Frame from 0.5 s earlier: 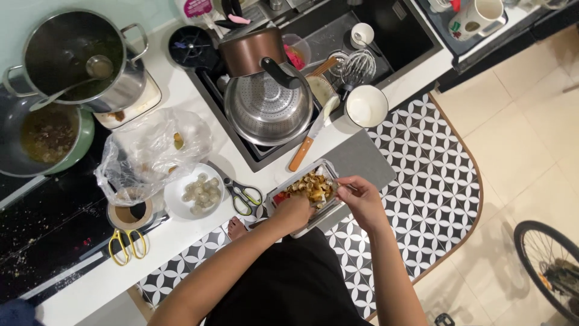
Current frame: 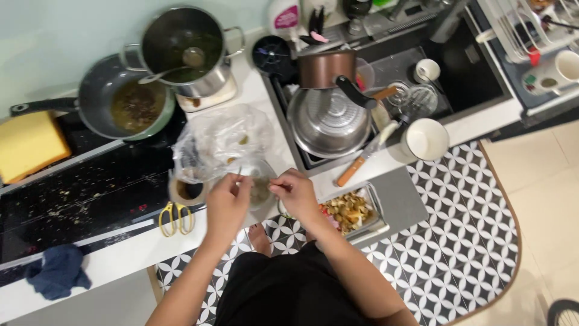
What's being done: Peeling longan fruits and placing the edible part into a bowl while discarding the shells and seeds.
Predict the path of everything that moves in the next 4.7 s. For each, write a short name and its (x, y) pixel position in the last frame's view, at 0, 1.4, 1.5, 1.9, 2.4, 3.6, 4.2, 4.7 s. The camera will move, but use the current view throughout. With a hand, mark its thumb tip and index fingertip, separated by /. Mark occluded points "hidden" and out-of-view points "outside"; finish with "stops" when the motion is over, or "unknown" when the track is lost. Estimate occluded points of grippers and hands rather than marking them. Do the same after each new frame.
longan fruit: (243, 139) (340, 208) (355, 209) (384, 215) (396, 215) (386, 212) (377, 216) (379, 200)
left hand: (248, 180)/(245, 182) (337, 224)/(331, 191) (334, 219)/(336, 190) (368, 232)/(377, 211) (379, 224)/(387, 213) (371, 224)/(383, 208) (366, 218)/(382, 204) (346, 225)/(339, 202)
right hand: (271, 187)/(271, 184) (347, 212)/(343, 201) (360, 213)/(355, 200) (377, 224)/(380, 208) (385, 222)/(393, 211) (393, 212)/(378, 211) (380, 210)/(370, 225) (386, 201)/(380, 195)

